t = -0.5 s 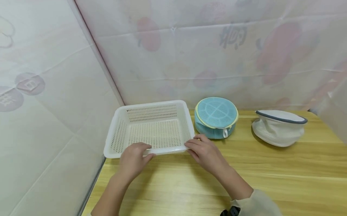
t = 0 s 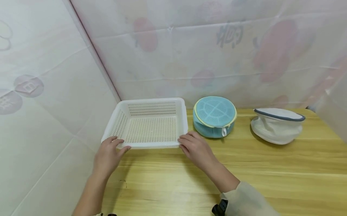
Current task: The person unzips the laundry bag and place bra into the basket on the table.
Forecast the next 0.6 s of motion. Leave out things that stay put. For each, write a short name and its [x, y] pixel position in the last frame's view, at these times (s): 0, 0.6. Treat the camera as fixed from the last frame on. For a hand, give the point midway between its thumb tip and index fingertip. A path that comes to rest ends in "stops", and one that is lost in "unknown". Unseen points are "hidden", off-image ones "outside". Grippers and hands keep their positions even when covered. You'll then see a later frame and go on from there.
left hand: [131, 146] [127, 138]
right hand: [184, 144] [180, 137]

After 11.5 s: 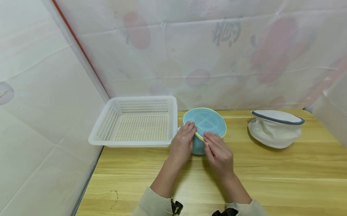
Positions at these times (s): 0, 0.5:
left hand: [200, 131] [206, 136]

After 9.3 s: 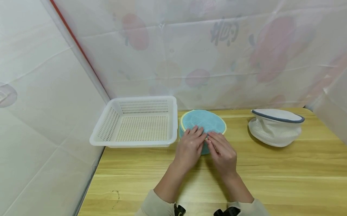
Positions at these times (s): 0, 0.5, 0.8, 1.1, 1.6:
left hand: [211, 138] [211, 139] [209, 138] [202, 134] [203, 135]

